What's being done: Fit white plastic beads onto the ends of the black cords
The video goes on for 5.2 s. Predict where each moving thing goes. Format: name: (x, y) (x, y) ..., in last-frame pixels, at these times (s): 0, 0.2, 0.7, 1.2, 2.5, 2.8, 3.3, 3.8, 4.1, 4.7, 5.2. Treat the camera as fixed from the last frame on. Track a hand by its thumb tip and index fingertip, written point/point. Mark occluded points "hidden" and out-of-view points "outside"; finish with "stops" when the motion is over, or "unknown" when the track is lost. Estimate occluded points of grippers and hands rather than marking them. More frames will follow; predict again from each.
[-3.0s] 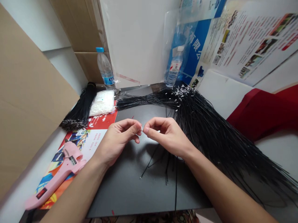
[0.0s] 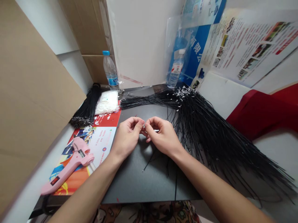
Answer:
left hand: (148, 119)/(145, 125) (149, 120)/(145, 126) (146, 118)/(143, 123) (148, 121)/(145, 123) (150, 126)/(147, 126) (150, 127)/(146, 127) (146, 122)/(144, 125) (144, 124)/(144, 127) stops
right hand: (142, 126)/(145, 130) (143, 126)/(145, 130) (143, 125)/(142, 127) (146, 124)/(145, 126) (148, 127)/(147, 130) (147, 128)/(146, 130) (146, 127)/(143, 128) (149, 129)/(145, 130) (149, 131)/(147, 132) (148, 128)/(147, 127) (148, 128)/(146, 130)

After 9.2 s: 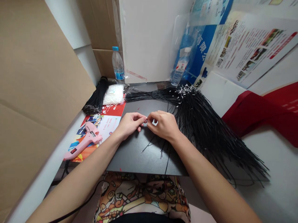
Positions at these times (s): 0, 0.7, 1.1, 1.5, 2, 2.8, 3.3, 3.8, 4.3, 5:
left hand: (147, 118)/(146, 122) (145, 117)/(146, 120) (145, 115)/(146, 117) (146, 117)/(147, 120) (148, 119)/(147, 121) (149, 115)/(147, 118) (147, 115)/(145, 119) (147, 113)/(145, 116) stops

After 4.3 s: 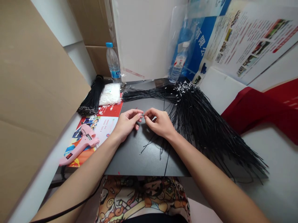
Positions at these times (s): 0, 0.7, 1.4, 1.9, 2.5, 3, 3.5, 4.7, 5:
left hand: (142, 114)/(143, 114) (144, 114)/(143, 115) (144, 115)/(143, 118) (144, 114)/(143, 116) (145, 114)/(144, 118) (145, 116)/(144, 119) stops

